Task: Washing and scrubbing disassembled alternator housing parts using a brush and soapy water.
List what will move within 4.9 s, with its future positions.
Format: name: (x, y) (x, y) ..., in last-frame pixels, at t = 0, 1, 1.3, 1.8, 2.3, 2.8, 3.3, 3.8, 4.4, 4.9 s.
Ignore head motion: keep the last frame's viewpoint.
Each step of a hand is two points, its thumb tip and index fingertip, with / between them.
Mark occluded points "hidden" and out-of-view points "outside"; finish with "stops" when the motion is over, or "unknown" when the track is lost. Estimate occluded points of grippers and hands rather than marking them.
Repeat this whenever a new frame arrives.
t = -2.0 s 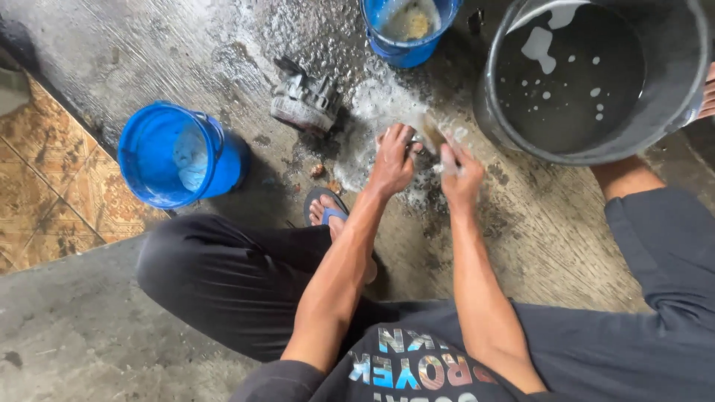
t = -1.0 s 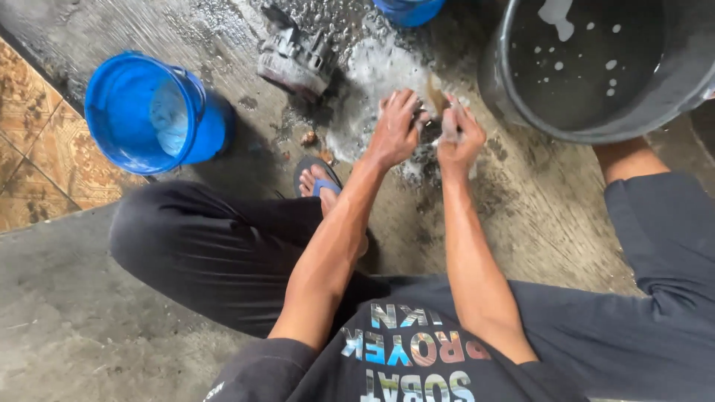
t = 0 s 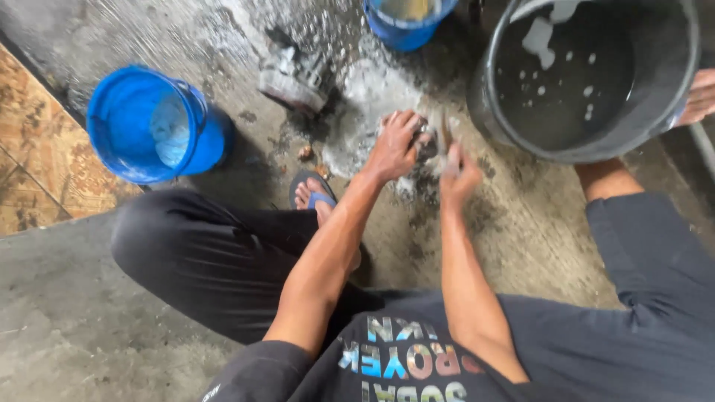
wooden scrub brush: (445, 138) (441, 135) (450, 144) (464, 138) (457, 140) (442, 140) (453, 146) (452, 154) (461, 150) (453, 146)
left hand: (425, 141)/(424, 131) (419, 122)/(415, 122) (422, 125)/(414, 120) (415, 139)/(418, 137) (416, 150)/(415, 143) (412, 142)/(416, 137) (417, 148)/(419, 146) (415, 143)/(415, 141) (419, 148)/(422, 142) (418, 147)/(423, 140)
right hand: (455, 147)/(450, 150) (449, 143)/(436, 155) (462, 151)/(446, 171) (474, 126)/(455, 155) (468, 133)/(464, 153) (452, 123)/(457, 134) (456, 130)/(460, 144) (458, 142)/(458, 156) (464, 140)/(461, 156) (464, 135)/(459, 145)

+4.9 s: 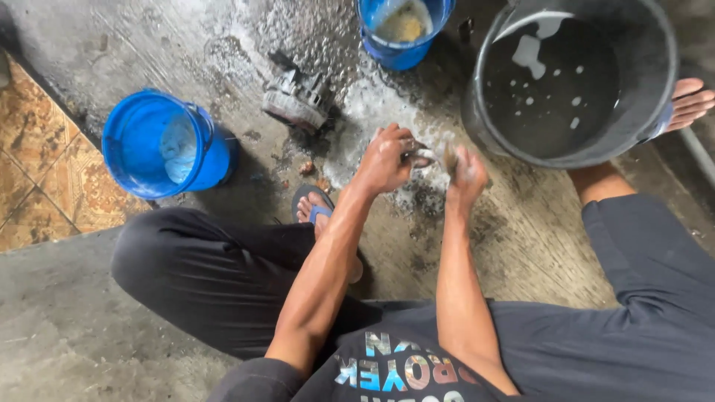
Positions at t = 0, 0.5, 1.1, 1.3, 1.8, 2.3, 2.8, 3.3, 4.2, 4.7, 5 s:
wooden scrub brush: (450, 160) (449, 153) (434, 150) (433, 149) (436, 147) (427, 144) (422, 143) (409, 132) (416, 111) (419, 151) (420, 146)
slotted metal alternator cover: (416, 154) (415, 136) (404, 138) (402, 136) (398, 141) (402, 139) (395, 146) (393, 141) (391, 139) (395, 125) (384, 128)
left hand: (415, 160)/(420, 154) (404, 154)/(406, 145) (418, 142)/(400, 138) (409, 133)/(394, 137) (413, 135)/(394, 130) (390, 131)/(392, 139) (398, 144)/(396, 144) (396, 133)/(390, 136) (382, 132)/(381, 133) (376, 116)/(374, 118) (374, 115)/(373, 119)
right hand: (460, 150)/(456, 159) (461, 151)/(456, 167) (442, 152)/(432, 170) (442, 152)/(437, 161) (446, 153)/(438, 161) (430, 169)/(437, 149) (425, 170)/(428, 155) (414, 160)/(418, 139) (418, 140)/(423, 124) (416, 178)/(421, 165) (418, 172)/(426, 154)

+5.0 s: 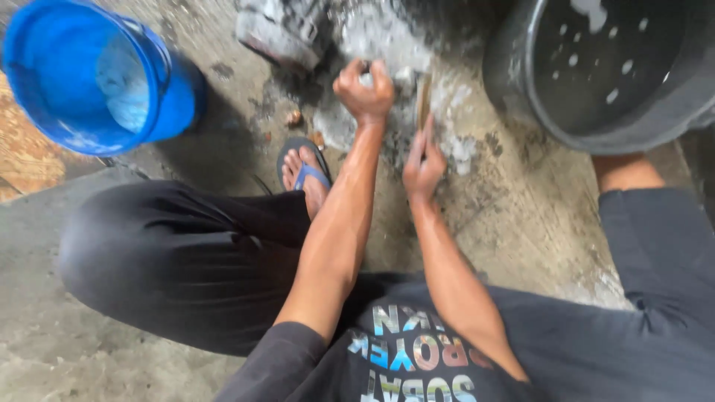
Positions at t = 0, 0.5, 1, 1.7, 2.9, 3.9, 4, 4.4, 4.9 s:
wooden scrub brush: (423, 107) (425, 76) (427, 102) (427, 102) outside outside outside (413, 107) (406, 70)
slotted metal alternator cover: (385, 82) (390, 98) (390, 95) (391, 95) (379, 103) (392, 105) (394, 103) (391, 110) (396, 106)
left hand: (375, 64)/(372, 68) (388, 85)/(384, 88) (379, 81)/(380, 86) (364, 79)/(364, 80) (365, 86)/(355, 98) (392, 121)/(372, 116) (393, 121)/(374, 115) stops
right hand: (418, 139)/(429, 118) (427, 108)/(432, 85) (420, 135)/(427, 114) (427, 125)/(429, 107) outside outside outside (411, 136)/(415, 121) (405, 102)/(412, 82)

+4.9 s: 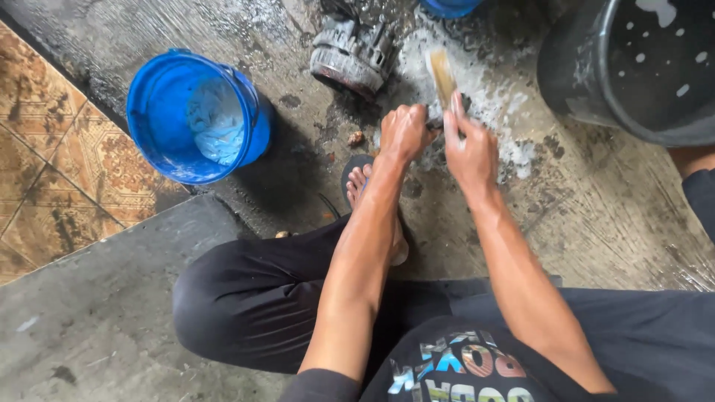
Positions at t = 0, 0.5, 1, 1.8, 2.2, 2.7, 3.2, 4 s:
wooden scrub brush: (446, 86) (467, 106) (461, 112) (465, 121) (469, 100) (473, 90) (472, 131) (468, 117)
right hand: (446, 118)/(453, 97) (460, 143)/(469, 124) (457, 150)/(468, 134) (456, 153)/(462, 137) (464, 129)/(471, 114) (469, 120)/(475, 104) (472, 161)/(474, 146) (471, 149)/(473, 134)

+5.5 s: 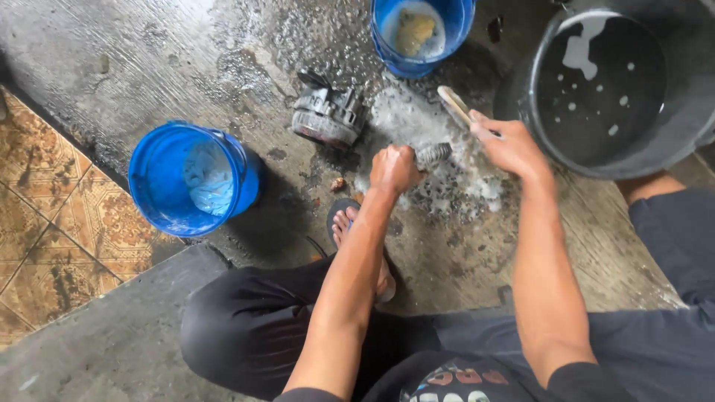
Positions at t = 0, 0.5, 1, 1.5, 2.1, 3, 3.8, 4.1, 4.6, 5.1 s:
wooden scrub brush: (461, 112) (443, 75) (426, 41) (477, 113) (453, 161) (462, 129) (453, 156) (454, 117) (462, 158) (460, 158)
left hand: (422, 176)/(408, 166) (423, 173)/(408, 167) (423, 174)/(413, 168) (432, 170)/(412, 160) (419, 170)/(407, 165) (427, 173)/(408, 163) (426, 169)/(407, 161) (424, 161)/(413, 158) (425, 169)/(408, 160) (424, 174)/(403, 162)
right hand: (477, 130)/(475, 125) (402, 29)/(406, 29) (426, 34)/(416, 54) (495, 126)/(481, 134) (452, 184)/(454, 172) (466, 144)/(457, 144) (452, 178)/(455, 162) (456, 143)/(458, 130) (462, 178)/(462, 168) (460, 174)/(456, 175)

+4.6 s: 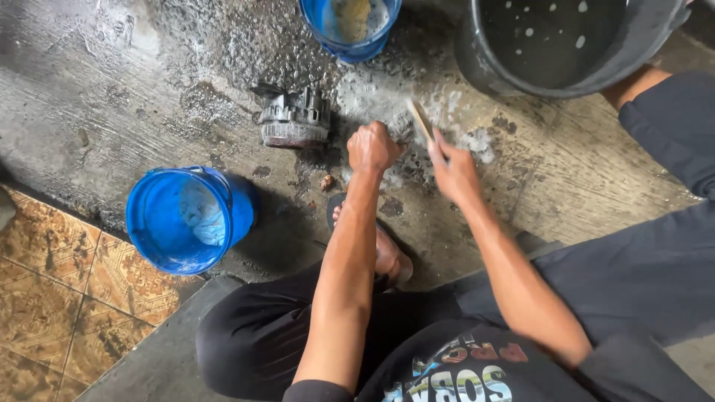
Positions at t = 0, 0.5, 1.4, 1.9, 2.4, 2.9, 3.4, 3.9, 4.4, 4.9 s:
wooden scrub brush: (425, 125) (425, 125) (429, 129) (417, 130) (412, 128) (403, 122) (444, 123) (442, 94) (459, 76) (428, 97)
slotted metal alternator cover: (400, 132) (397, 130) (384, 136) (386, 132) (387, 123) (390, 127) (393, 121) (410, 113) (397, 132) (386, 116)
left hand: (401, 146)/(383, 143) (402, 151)/(380, 146) (394, 156)/(371, 150) (395, 152)/(376, 142) (400, 139)/(379, 135) (392, 138)/(382, 137) (404, 136)/(385, 139) (416, 132)/(392, 142) (419, 154)/(385, 148) (398, 132)/(375, 129)
right hand: (429, 146)/(430, 134) (427, 142)/(429, 143) (433, 146)/(435, 142) (422, 154)/(425, 139) (427, 152)/(422, 131) (414, 145)/(415, 126) (454, 143)/(456, 133) (447, 109)/(440, 136) (436, 120)/(442, 105) (438, 125)/(434, 123)

